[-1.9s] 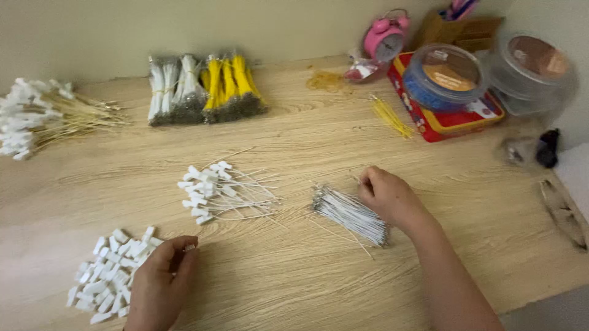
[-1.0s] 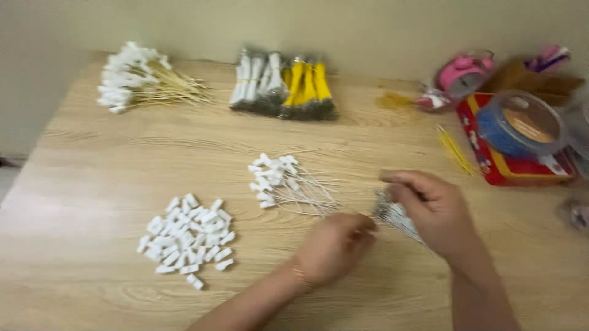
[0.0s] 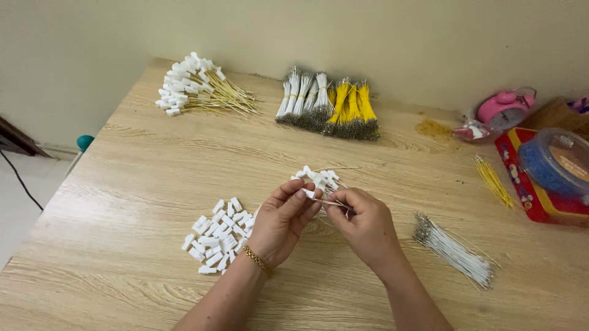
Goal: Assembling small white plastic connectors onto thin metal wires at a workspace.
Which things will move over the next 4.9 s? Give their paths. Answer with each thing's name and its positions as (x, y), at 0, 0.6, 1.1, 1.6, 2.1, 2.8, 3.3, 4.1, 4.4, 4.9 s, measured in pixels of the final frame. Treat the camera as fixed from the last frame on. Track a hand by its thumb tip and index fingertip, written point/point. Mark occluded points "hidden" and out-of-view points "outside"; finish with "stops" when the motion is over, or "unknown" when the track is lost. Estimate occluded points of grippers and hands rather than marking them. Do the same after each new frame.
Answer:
first small bunch of white wires: (335, 202) (338, 199) (335, 203) (325, 208) (317, 213) (346, 171) (327, 186) (344, 187) (352, 189) (348, 194)
white plastic connector: (308, 194) (314, 198) (317, 199) (275, 196) (290, 194) (309, 192) hidden hidden hidden hidden
left hand: (301, 192)/(301, 183) (307, 198)/(306, 189) (314, 199)/(312, 193) (273, 196)/(276, 184) (274, 191)/(280, 192) (303, 197)/(305, 182) (265, 207)/(257, 203) (318, 184)/(324, 172) (319, 200)/(318, 185) (313, 198)/(318, 187)
right hand: (327, 211)/(328, 205) (326, 207)/(330, 204) (329, 207)/(327, 203) (321, 231)/(312, 218) (317, 222)/(316, 219) (343, 179)/(345, 175) (326, 191)/(322, 197) (341, 195)/(334, 189) (347, 197)/(345, 193) (340, 200)/(338, 196)

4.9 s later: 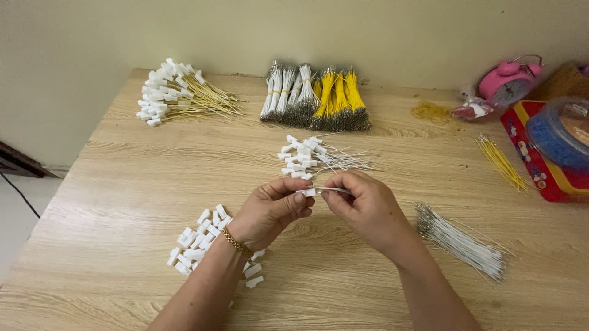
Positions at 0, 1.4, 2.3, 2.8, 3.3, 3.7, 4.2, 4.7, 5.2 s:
first small bunch of white wires: (335, 190) (321, 182) (329, 181) (328, 187) (329, 190) (328, 188) (319, 186) (322, 182) (322, 178)
white plastic connector: hidden hidden (294, 176) (293, 177) (298, 186) (298, 186) (299, 192) (307, 185) (304, 187)
left hand: (301, 197)/(306, 186) (258, 234)/(256, 229) (292, 181)/(293, 163) (295, 184)/(290, 161) (301, 195)/(296, 169) (304, 195)/(299, 167) (305, 201)/(298, 172) (281, 256)/(263, 237) (279, 207)/(280, 196)
right hand: (327, 198)/(325, 194) (323, 189)/(316, 185) (322, 189)/(319, 183) (321, 195)/(316, 188) (326, 197)/(318, 192) (321, 195)/(315, 192) (316, 196)/(314, 196) (323, 183)/(320, 182) (325, 180)/(319, 176)

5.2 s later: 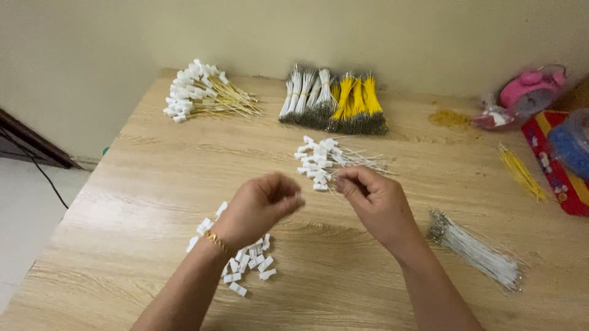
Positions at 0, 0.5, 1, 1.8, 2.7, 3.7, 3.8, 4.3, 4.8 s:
second small bunch of white wires: hidden hidden hidden hidden hidden (497, 199) (495, 206) (481, 206) (498, 205)
white plastic connector: hidden (317, 173) (318, 172) (325, 178) (333, 188) stops
white plastic connector: hidden hidden hidden hidden hidden (282, 256) (283, 254) (292, 256) (308, 256)
left hand: (295, 205)/(296, 195) (304, 168)/(310, 162) (305, 167)/(312, 162) (315, 175)/(317, 170) (304, 229)/(305, 207) (281, 266)/(282, 255) (284, 267)/(283, 255) (292, 268)/(294, 256) (307, 268)/(307, 256)
right hand: (342, 181)/(335, 176) (339, 189)/(333, 184) (343, 184)/(336, 184) (338, 186)/(335, 187) (436, 186)/(433, 179) (507, 209)/(499, 207) (495, 212)/(502, 231) (488, 213)/(490, 225) (489, 211)/(489, 213)

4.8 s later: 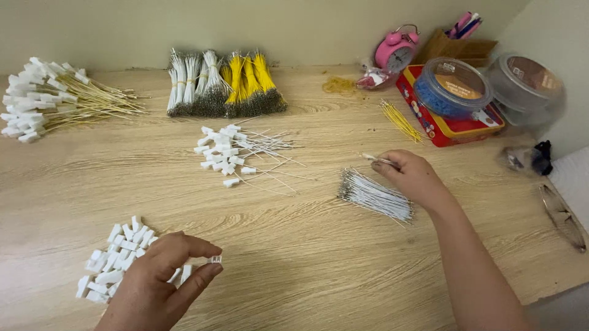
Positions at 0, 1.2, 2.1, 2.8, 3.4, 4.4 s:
second small bunch of white wires: (381, 161) (225, 211) (241, 181) (240, 171) (248, 174) (249, 170)
white plastic connector: (215, 260) (218, 161) hidden (227, 196) (219, 179) (213, 182)
left hand: (216, 274)/(214, 261) (211, 158)/(213, 146) (215, 181)/(220, 178) (215, 183)/(221, 185) (203, 177)/(208, 173) (212, 184)/(215, 165)
right hand: (375, 168)/(376, 170) (231, 213)/(237, 221) (236, 194)/(236, 191) (239, 177)/(234, 173) (233, 192)/(239, 184) (242, 181)/(239, 172)

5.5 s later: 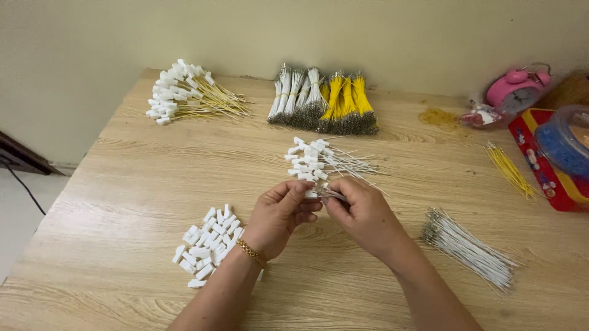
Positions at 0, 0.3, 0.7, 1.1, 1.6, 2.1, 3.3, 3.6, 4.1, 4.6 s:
second small bunch of white wires: (332, 194) (327, 196) (338, 187) (356, 171) (353, 180) (342, 189) (350, 186) (345, 189) (338, 191) (340, 186)
left hand: (299, 182)/(310, 186) (306, 187)/(312, 189) (266, 235)/(267, 219) (271, 261)/(259, 244) (277, 221)/(282, 219) (321, 193)/(323, 185) (304, 186)/(313, 180) (305, 186)/(316, 181) (308, 188)/(316, 183) (292, 205)/(292, 179)
right hand: (327, 202)/(326, 197) (327, 205)/(323, 200) (342, 193)/(334, 188) (350, 177)/(355, 167) (341, 191)/(340, 189) (334, 198)/(331, 194) (342, 197)/(339, 193) (338, 202)/(337, 200) (333, 203)/(330, 199) (346, 195)/(334, 192)

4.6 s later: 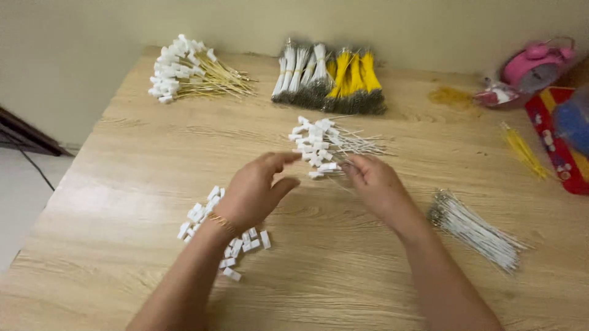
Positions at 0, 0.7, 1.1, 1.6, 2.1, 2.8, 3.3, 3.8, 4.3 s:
second small bunch of white wires: (346, 165) (358, 152) (358, 154) (349, 168) (349, 167) (348, 169) (351, 170) (346, 171) (343, 174)
white plastic connector: hidden hidden (312, 156) (314, 160) (316, 165) (320, 169) stops
left hand: (296, 183)/(297, 157) (291, 205)/(290, 201) (315, 160)/(316, 150) (323, 168)/(326, 164) (304, 155)/(310, 160) (308, 157)/(314, 164) (306, 158)/(314, 162) (311, 161)/(312, 167) (310, 160)/(312, 168)
right hand: (352, 174)/(340, 171) (361, 160)/(350, 160) (362, 154)/(357, 153) (337, 177)/(338, 173) (339, 177)/(339, 172) (333, 180)/(334, 171) (335, 180)/(339, 173) (338, 181)/(335, 177) (336, 183)/(337, 179)

